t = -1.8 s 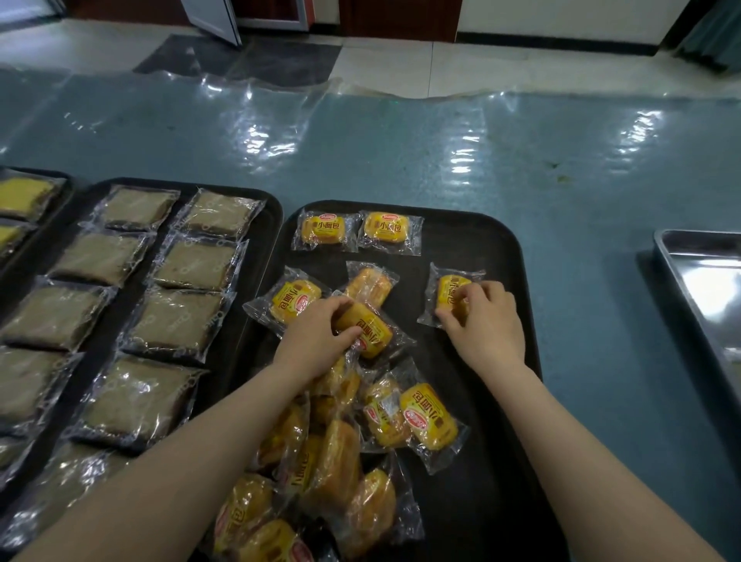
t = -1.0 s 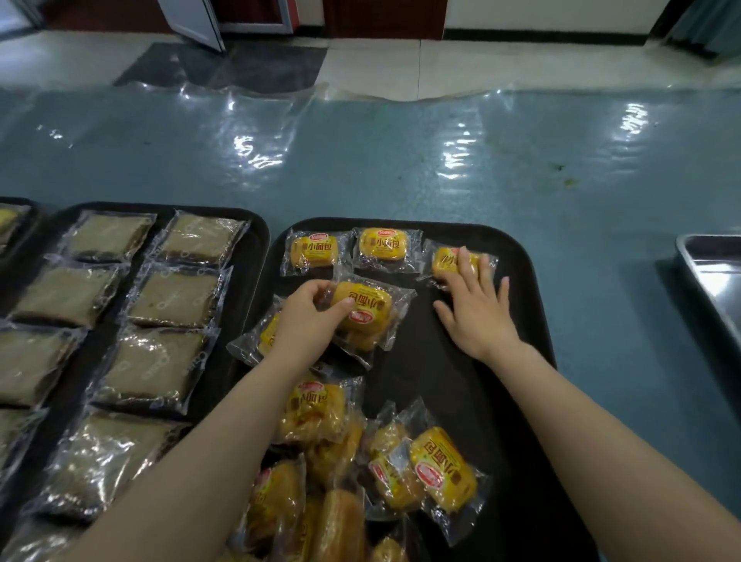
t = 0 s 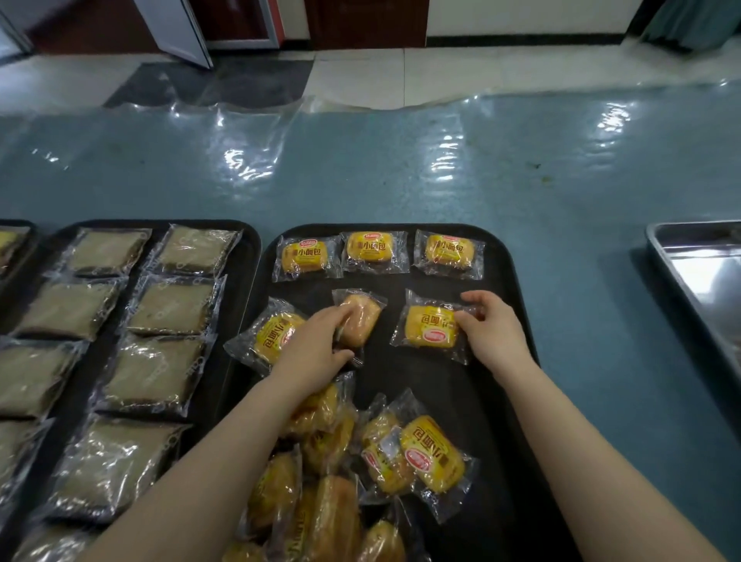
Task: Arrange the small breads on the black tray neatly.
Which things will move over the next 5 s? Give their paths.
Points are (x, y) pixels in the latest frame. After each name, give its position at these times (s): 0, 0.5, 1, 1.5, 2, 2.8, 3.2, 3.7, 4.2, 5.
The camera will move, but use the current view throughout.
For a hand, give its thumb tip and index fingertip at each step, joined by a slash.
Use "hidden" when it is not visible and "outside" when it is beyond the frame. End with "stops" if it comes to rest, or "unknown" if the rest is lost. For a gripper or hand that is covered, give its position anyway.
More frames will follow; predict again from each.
wrapped small yellow bread: (431, 327) (447, 316) (458, 302) (470, 295) (467, 298) (445, 303) (450, 301) (456, 298) stops
wrapped small yellow bread: (359, 319) (358, 315) (360, 296) (378, 305) (393, 330) (379, 303) (375, 295) (371, 300) stops
wrapped small yellow bread: (276, 336) (276, 336) (276, 336) (276, 336) (276, 336) (276, 336) (276, 336) (276, 336) (281, 338) (307, 328)
left hand: (356, 349)/(353, 296) (357, 335)/(346, 295) (331, 286)/(335, 287) (350, 303)/(351, 291) (375, 326)/(372, 314) (395, 304)/(390, 267) (404, 317)/(401, 272) (368, 279)/(344, 240) (284, 343)/(273, 310) (298, 335)/(319, 315)
right hand: (455, 309)/(461, 290) (451, 320)/(454, 308) (421, 343)/(437, 294) (418, 325)/(421, 283) (412, 323)/(415, 306) (434, 286)/(439, 249) (429, 282)/(431, 248) (429, 288)/(437, 251) (390, 316)/(390, 287) (387, 336)/(370, 297)

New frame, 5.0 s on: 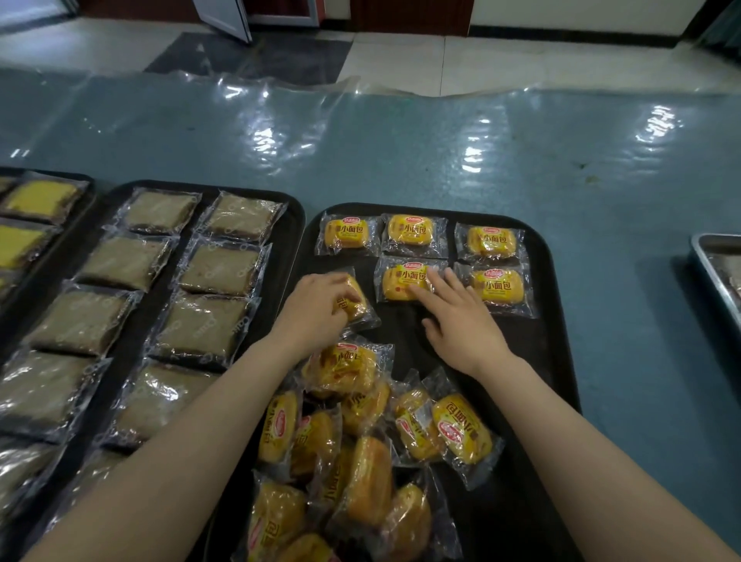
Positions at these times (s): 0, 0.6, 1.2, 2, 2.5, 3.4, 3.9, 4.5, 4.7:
wrapped small yellow bread: (346, 233) (346, 233) (349, 230) (361, 228) (354, 232) stops
wrapped small yellow bread: (410, 229) (410, 229) (424, 222) (422, 230) stops
wrapped small yellow bread: (350, 300) (336, 279) (352, 276) (356, 273) (354, 274) (345, 279) stops
wrapped small yellow bread: (462, 429) (462, 429) (462, 429) (462, 429) (462, 429) (493, 425) (487, 351) (492, 359) (492, 359)
wrapped small yellow bread: (417, 424) (417, 424) (417, 424) (417, 424) (417, 424) (417, 424) (417, 424) (435, 433) (437, 437)
left hand: (341, 305)/(361, 289) (369, 289)/(349, 264) (369, 263)/(354, 221) (369, 251)/(362, 212) (361, 285)/(353, 240) (360, 412)/(345, 354) (361, 416)/(341, 355) (362, 421)/(339, 361) (359, 412)/(340, 363)
right hand: (425, 316)/(411, 277) (419, 318)/(419, 286) (412, 252)/(418, 221) (399, 261)/(404, 229) (416, 297)/(415, 261) (497, 466)/(498, 418) (508, 379)/(495, 334) (451, 467)/(449, 427) (470, 460)/(455, 426)

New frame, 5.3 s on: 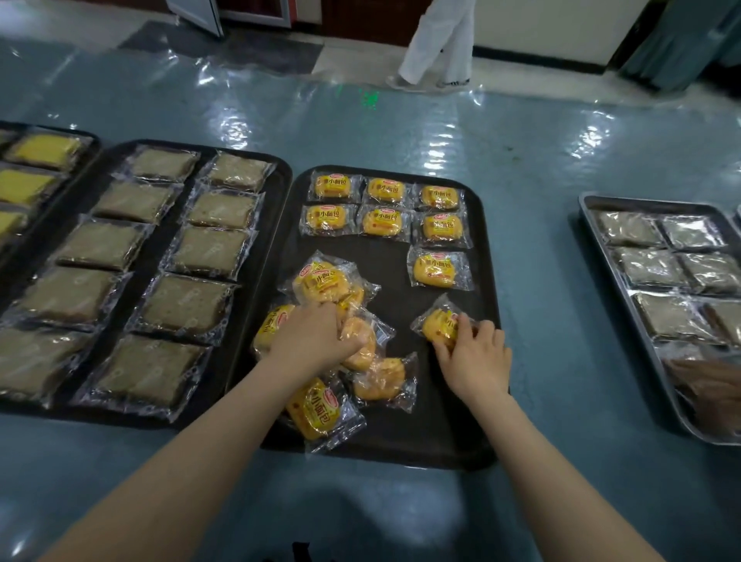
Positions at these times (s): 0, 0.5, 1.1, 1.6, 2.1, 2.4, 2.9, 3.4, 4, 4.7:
wrapped small yellow bread: (441, 327) (430, 315) (442, 309) stops
wrapped small yellow bread: (379, 378) (379, 378) (377, 377) (433, 369) (431, 392) (420, 390) (434, 380) (436, 356) stops
wrapped small yellow bread: (359, 341) (352, 315) (337, 309) (341, 325) (343, 333) (338, 334) (331, 326) (324, 333) (402, 386) (444, 416)
left hand: (365, 337)/(338, 332) (342, 302)/(330, 310) (332, 302)/(321, 278) (334, 321)/(329, 296) (335, 333)/(331, 302) (330, 329)/(325, 296) (321, 322)/(316, 291) (315, 326)/(315, 302) (392, 387)/(399, 361) (419, 432)/(426, 412)
right hand: (438, 336)/(464, 309) (423, 330)/(428, 292) (383, 373)/(385, 329) (452, 395)/(442, 361) (448, 427)/(450, 387) (443, 412)/(427, 398) (429, 396)/(427, 364) (416, 358)/(435, 332) (419, 395)/(420, 378) (467, 426)/(471, 397)

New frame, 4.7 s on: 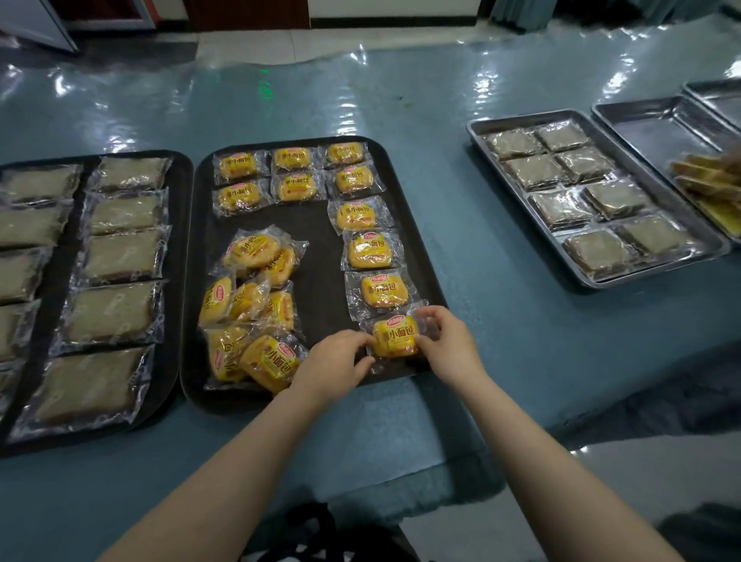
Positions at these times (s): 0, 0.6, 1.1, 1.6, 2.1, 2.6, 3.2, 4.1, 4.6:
wrapped small yellow bread: (255, 250) (255, 250) (255, 250) (261, 229) (305, 218) (306, 218) (298, 211) stops
wrapped small yellow bread: (279, 265) (279, 265) (279, 265) (279, 265) (279, 265) (279, 265) (279, 265) (306, 253) (312, 255)
wrapped small yellow bread: (217, 300) (217, 300) (220, 299) (238, 251) (252, 247) (249, 237) (242, 231) stops
wrapped small yellow bread: hidden hidden hidden (222, 308) hidden hidden hidden (224, 282) (249, 267)
left hand: (375, 353)/(378, 337) (329, 322)/(340, 313) (233, 299)/(222, 271) (231, 258)/(225, 237) (261, 247)/(261, 227) (256, 229)/(252, 210) (240, 245)/(236, 226) (239, 294)/(227, 261) (244, 273)/(246, 253)
right hand: (416, 338)/(413, 313) (378, 330)/(375, 296) (300, 287)/(295, 262) (264, 231)/(253, 217) (300, 241)/(282, 208) (305, 250)/(279, 212) (296, 248)/(271, 228) (320, 280)/(296, 242) (324, 291)/(295, 250)

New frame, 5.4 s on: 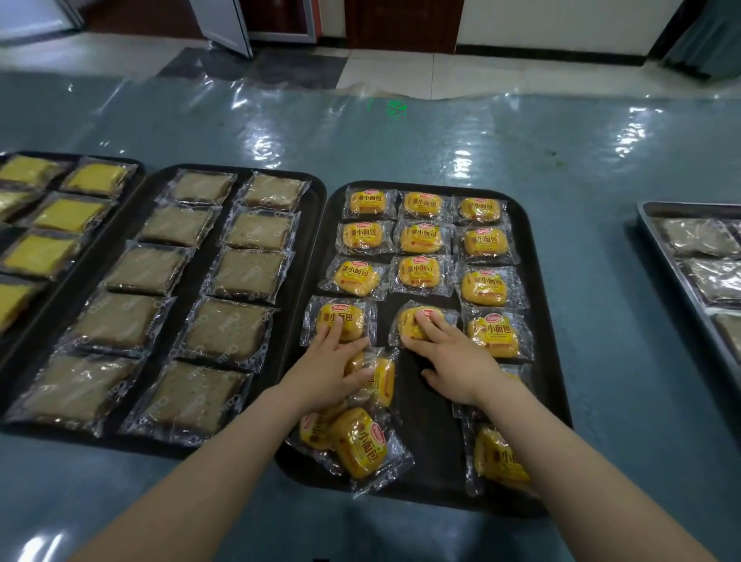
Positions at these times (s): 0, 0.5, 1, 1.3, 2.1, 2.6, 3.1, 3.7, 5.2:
wrapped small yellow bread: (354, 364) (337, 375) (338, 379) (332, 379) (328, 378) (320, 382) (320, 382) (320, 382) (333, 376)
wrapped small yellow bread: (381, 380) (377, 379) (409, 394) (408, 393) (419, 380) (423, 378) (420, 388) (420, 388) (420, 381)
wrapped small yellow bread: (317, 428) (317, 428) (317, 428) (317, 428) (317, 428) (310, 424) (305, 432) (339, 432) (335, 439)
wrapped small yellow bread: (359, 442) (359, 442) (359, 442) (359, 442) (359, 442) (359, 442) (363, 450) (412, 454) (414, 458)
left hand: (373, 369)/(368, 332) (339, 392)/(325, 346) (351, 398)/(347, 350) (356, 424)/(355, 373) (346, 428)/(351, 384) (319, 445)/(292, 396) (302, 460)/(304, 415) (332, 441)/(353, 403) (367, 435)/(352, 364)
right hand: (423, 365)/(400, 329) (369, 405)/(389, 346) (418, 408)/(423, 374) (405, 411)/(399, 379) (415, 395)/(412, 353) (424, 417)/(393, 362) (363, 467)/(362, 420) (417, 471)/(409, 424) (384, 420)/(400, 366)

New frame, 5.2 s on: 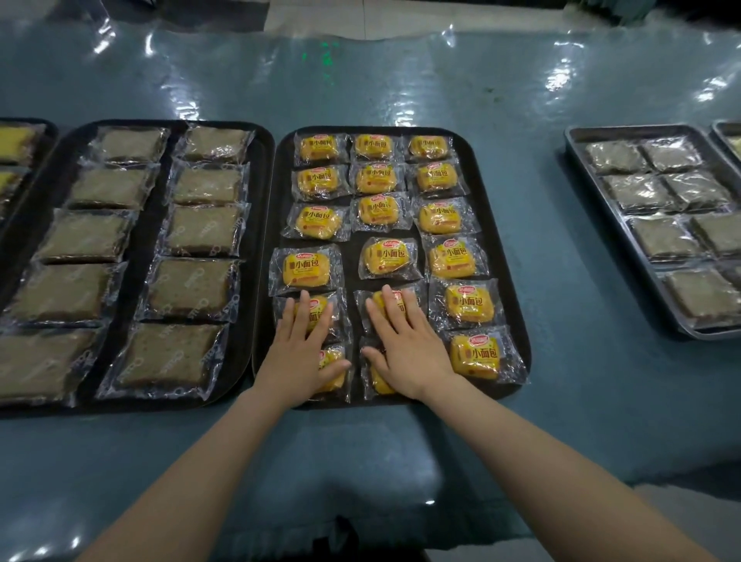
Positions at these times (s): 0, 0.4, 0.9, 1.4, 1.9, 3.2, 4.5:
wrapped small yellow bread: (377, 210) (377, 210) (377, 210) (377, 210) (377, 210) (374, 209) (372, 230)
left hand: (350, 359)/(326, 299) (349, 366)/(314, 297) (340, 319)/(311, 267) (326, 269)/(316, 240) (342, 283)/(329, 246) (342, 235)/(330, 198) (343, 201)/(333, 177)
right hand: (363, 345)/(372, 296) (364, 341)/(381, 292) (372, 299)/(385, 258) (373, 252)/(372, 231) (364, 271)/(350, 251) (369, 219)/(362, 194) (362, 198)/(361, 172)

